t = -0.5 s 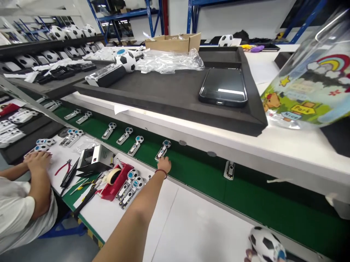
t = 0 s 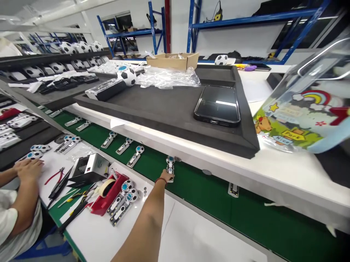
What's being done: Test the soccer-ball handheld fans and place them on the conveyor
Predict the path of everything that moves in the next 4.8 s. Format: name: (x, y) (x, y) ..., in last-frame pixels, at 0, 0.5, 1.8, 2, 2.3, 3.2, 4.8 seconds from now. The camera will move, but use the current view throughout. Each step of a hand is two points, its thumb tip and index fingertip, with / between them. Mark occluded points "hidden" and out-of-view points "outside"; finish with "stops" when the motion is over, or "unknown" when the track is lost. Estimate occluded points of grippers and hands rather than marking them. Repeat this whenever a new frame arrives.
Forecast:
left hand: (174, 171)/(172, 171) outside/(204, 245) unknown

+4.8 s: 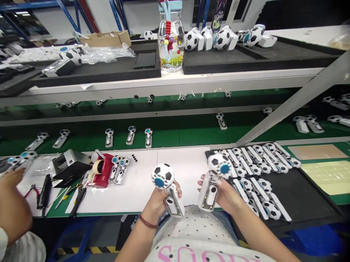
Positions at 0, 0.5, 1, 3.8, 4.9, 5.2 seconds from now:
soccer-ball handheld fan: (214, 180) (217, 179) (219, 177) (223, 125) stops
soccer-ball handheld fan: (167, 189) (162, 182) (157, 175) (217, 135) stops
soccer-ball handheld fan: (148, 138) (148, 138) (148, 138) (173, 118) (140, 174) (142, 199)
soccer-ball handheld fan: (131, 135) (131, 135) (131, 135) (163, 121) (153, 191) (151, 202)

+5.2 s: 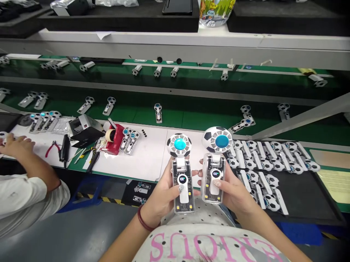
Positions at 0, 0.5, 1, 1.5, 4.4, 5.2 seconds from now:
soccer-ball handheld fan: (215, 164) (214, 177) (219, 174) (225, 158) (227, 101) (227, 101)
soccer-ball handheld fan: (182, 172) (176, 178) (166, 166) (170, 160) hidden (150, 158)
soccer-ball handheld fan: (158, 113) (158, 113) (158, 113) (158, 113) (158, 113) (199, 129)
left hand: (185, 185)/(179, 155) (182, 197)/(179, 163) (169, 167)/(171, 159) (173, 163)/(174, 158) unknown
right hand: (213, 178)/(210, 153) (211, 190)/(207, 157) (215, 186)/(218, 157) (221, 175)/(227, 145) (206, 113)/(210, 109) (200, 143)/(195, 140)

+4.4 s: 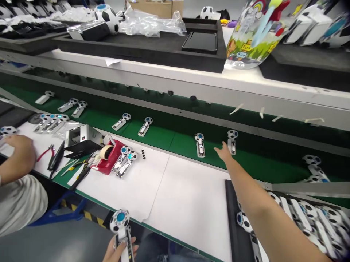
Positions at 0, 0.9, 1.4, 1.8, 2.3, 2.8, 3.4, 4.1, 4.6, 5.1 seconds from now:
soccer-ball handheld fan: (200, 144) (207, 181) (216, 194) (226, 209) (248, 240) outside hidden hidden hidden hidden
soccer-ball handheld fan: (145, 126) (145, 126) (155, 123) (177, 125) (191, 193) outside hidden hidden hidden hidden
right hand: (216, 146)/(220, 142) (205, 200)/(200, 188) unknown

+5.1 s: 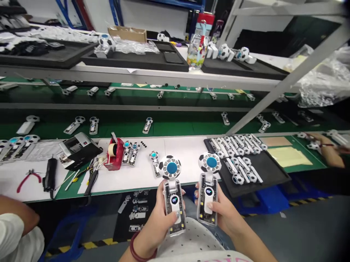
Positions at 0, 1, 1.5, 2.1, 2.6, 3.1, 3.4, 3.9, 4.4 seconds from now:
soccer-ball handheld fan: (208, 188) (269, 84) (233, 114) (213, 132) (210, 107) stops
soccer-ball handheld fan: (173, 194) (240, 74) (207, 112) (192, 131) (188, 106) stops
soccer-ball handheld fan: (148, 124) (148, 124) (148, 124) (148, 124) (166, 121) (168, 125) (183, 130) (198, 134) (204, 139)
left hand: (179, 209)/(170, 180) (207, 116)/(195, 113) unknown
right hand: (208, 201)/(202, 183) (256, 119)/(238, 113) unknown

